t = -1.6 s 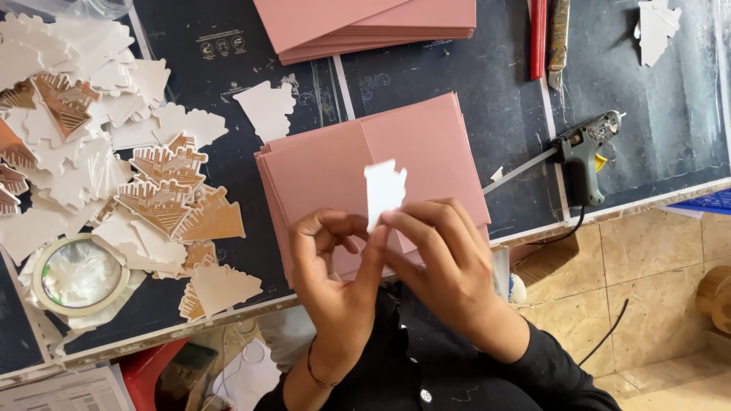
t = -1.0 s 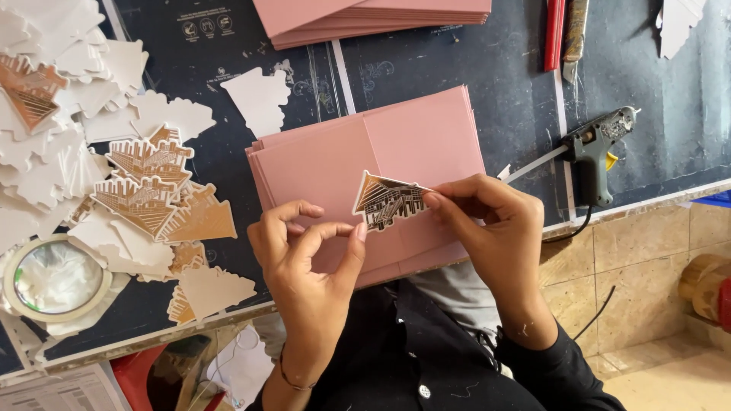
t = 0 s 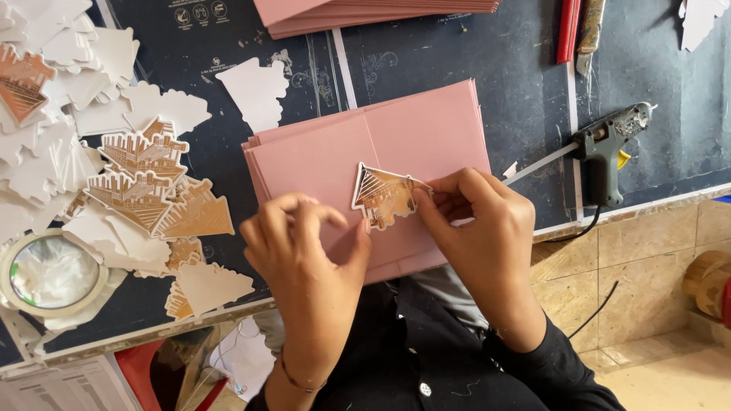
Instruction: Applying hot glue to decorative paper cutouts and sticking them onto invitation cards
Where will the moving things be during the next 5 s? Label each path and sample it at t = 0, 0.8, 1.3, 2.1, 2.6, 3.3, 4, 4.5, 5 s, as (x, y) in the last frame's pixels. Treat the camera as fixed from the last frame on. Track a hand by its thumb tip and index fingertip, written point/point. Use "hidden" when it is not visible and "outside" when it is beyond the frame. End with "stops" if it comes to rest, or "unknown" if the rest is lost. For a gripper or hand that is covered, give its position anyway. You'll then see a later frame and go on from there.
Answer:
black hot glue gun: (608, 142) (599, 140) (634, 154) (655, 208) (477, 315) (485, 325) (588, 179) (633, 145) (633, 145)
gold and white house cutout: (200, 212) (200, 212) (200, 212) (198, 203) (347, 257) (369, 274) (362, 244) (369, 213) (416, 186)
pink invitation card: (308, 9) hidden hidden (385, 192) stops
right hand: (417, 193)/(435, 196) (575, 172)/(633, 141) (616, 169)/(626, 161) (642, 263)/(607, 222) (456, 350)/(466, 305) (460, 341)/(484, 316) (569, 204)/(601, 205) (566, 178)/(614, 157) (460, 200)/(466, 197)

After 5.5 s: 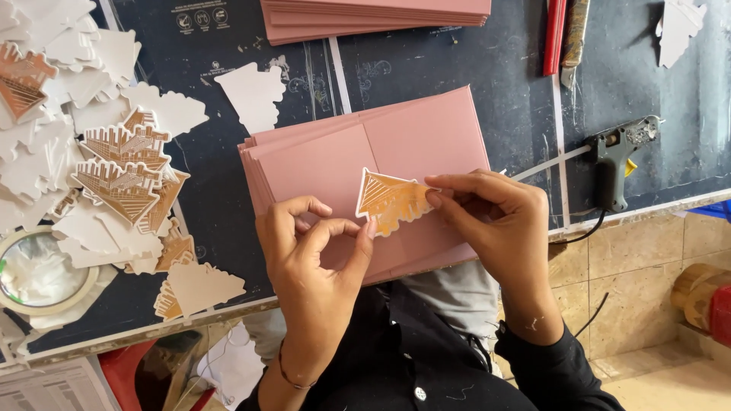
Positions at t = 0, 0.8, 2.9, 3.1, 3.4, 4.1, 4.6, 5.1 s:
black hot glue gun: (617, 151) (617, 151) (606, 143) (631, 144) (649, 201) (629, 224) (490, 334) (474, 313)
gold and white house cutout: (119, 188) (119, 188) (119, 188) (119, 188) (119, 188) (89, 241) (371, 280) (372, 273)
pink invitation card: (377, 7) (377, 7) hidden (480, 16) (378, 216) (373, 204) stops
right hand: (428, 196)/(428, 182) (424, 194)/(424, 191) (587, 168)/(621, 158) (617, 167)/(640, 157) (653, 200)/(656, 171) (612, 283)/(601, 217) (454, 353)/(469, 318) (438, 321)/(470, 310)

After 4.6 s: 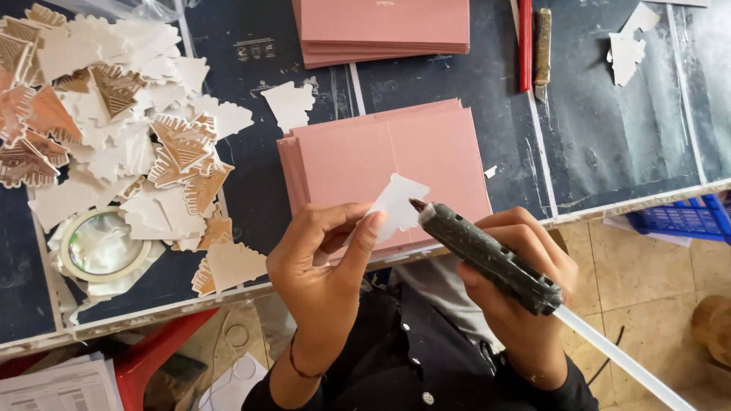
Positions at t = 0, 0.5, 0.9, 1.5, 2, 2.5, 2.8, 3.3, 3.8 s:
black hot glue gun: (489, 258) (476, 249) (485, 251) (522, 209) (578, 150) stops
gold and white house cutout: (394, 205) (395, 198) (387, 191) (383, 184) (364, 180) (428, 179) (408, 192) (400, 188) (399, 186)
left hand: (376, 218)/(366, 212) (377, 213)/(365, 206) (364, 205)/(353, 198) (359, 197)/(350, 192) (358, 197)/(345, 202) (382, 207)/(370, 198) (385, 212)/(375, 215) (376, 208)/(371, 218) (377, 206)/(372, 218)
right hand: (461, 262)/(472, 248) (446, 247)/(472, 245) (453, 248)/(478, 243) (498, 212)/(526, 207) (550, 158)/(580, 133) (454, 197)/(465, 181) (440, 202)/(440, 196) (425, 194)/(426, 184) (425, 190)/(425, 182)

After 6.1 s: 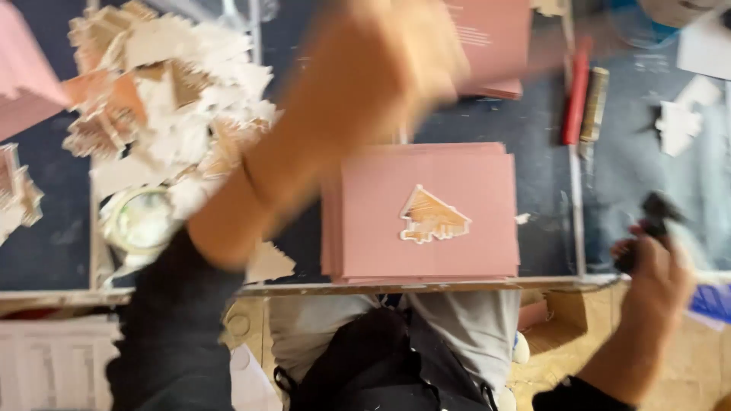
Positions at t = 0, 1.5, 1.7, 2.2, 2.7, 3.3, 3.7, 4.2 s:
black hot glue gun: (653, 226) (587, 296) (526, 318) (518, 303) (510, 316) (507, 300) (640, 216) (623, 217)
gold and white house cutout: hidden (338, 216) (408, 238) (440, 261) (432, 233) (431, 230) (394, 207) (416, 215)
pink invitation card: (525, 63) (433, 220) stops
left hand: (400, 90)/(424, 133) (296, 234)/(322, 232) (401, 264)/(372, 230) (422, 270)/(422, 253) (404, 250)/(402, 233) (405, 245)/(403, 227) (391, 228)/(378, 230) (414, 240)/(399, 248)
right hand: (635, 241)/(635, 231) (568, 323)/(568, 271) (500, 323)/(498, 307) (494, 302)/(504, 296) (486, 307)/(504, 310) (492, 292)/(514, 307) (620, 244)/(646, 229) (423, 262)/(434, 246)

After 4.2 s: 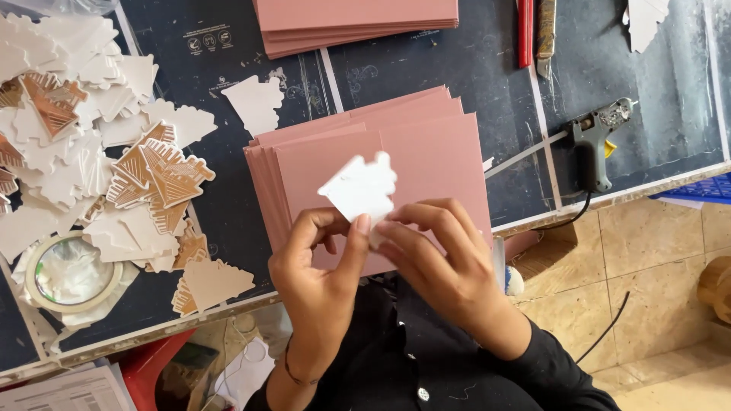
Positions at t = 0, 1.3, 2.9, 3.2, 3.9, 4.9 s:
black hot glue gun: (596, 135) (596, 135) (596, 135) (596, 135) (620, 134) (627, 229)
gold and white house cutout: (361, 191) (393, 207) (380, 199) (380, 199) (380, 199) hidden
gold and white house cutout: (177, 176) (177, 176) (177, 176) (177, 176) (177, 176) (115, 189)
pink invitation card: (358, 13) (358, 13) hidden hidden hidden (369, 188)
right hand: (379, 243)/(386, 223) (429, 208)/(428, 198) (552, 158)/(571, 135) (588, 162)/(616, 142) (607, 159)/(628, 144) (617, 251)/(605, 208)

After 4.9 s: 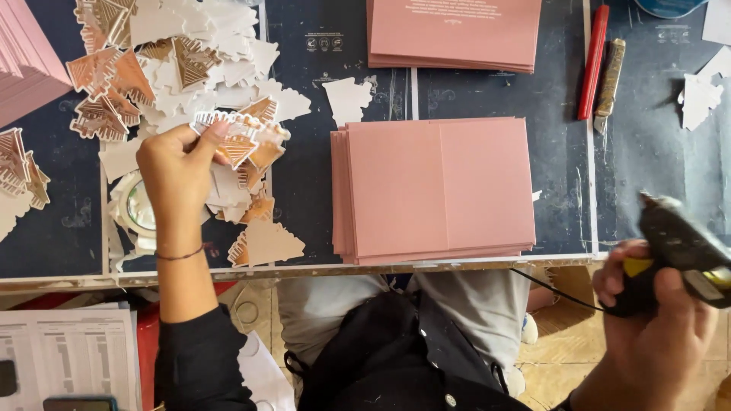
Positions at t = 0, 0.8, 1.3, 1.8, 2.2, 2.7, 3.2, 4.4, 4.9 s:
black hot glue gun: (680, 249) (553, 279) (531, 269) (535, 283) (532, 267) (646, 188) (629, 185) stops
gold and white house cutout: (228, 137) (439, 221) (448, 224) (445, 209) (444, 209) (438, 183) (441, 173) (446, 193) (443, 192)
left hand: (224, 123)/(223, 161) (431, 240)/(413, 212) (432, 240)/(425, 229) (423, 224)/(414, 214) (426, 223)/(414, 212) (417, 191)/(415, 187) (449, 201)/(431, 198) (430, 201)/(415, 209) (426, 201)/(416, 210)
right hand: (663, 277)/(652, 243) (514, 286)/(526, 273) (496, 268)/(519, 268) (502, 276)/(523, 278) (500, 255)/(525, 270) (626, 217)/(657, 196) (462, 214)/(459, 209) (469, 197)/(479, 197) (468, 193)/(476, 198)

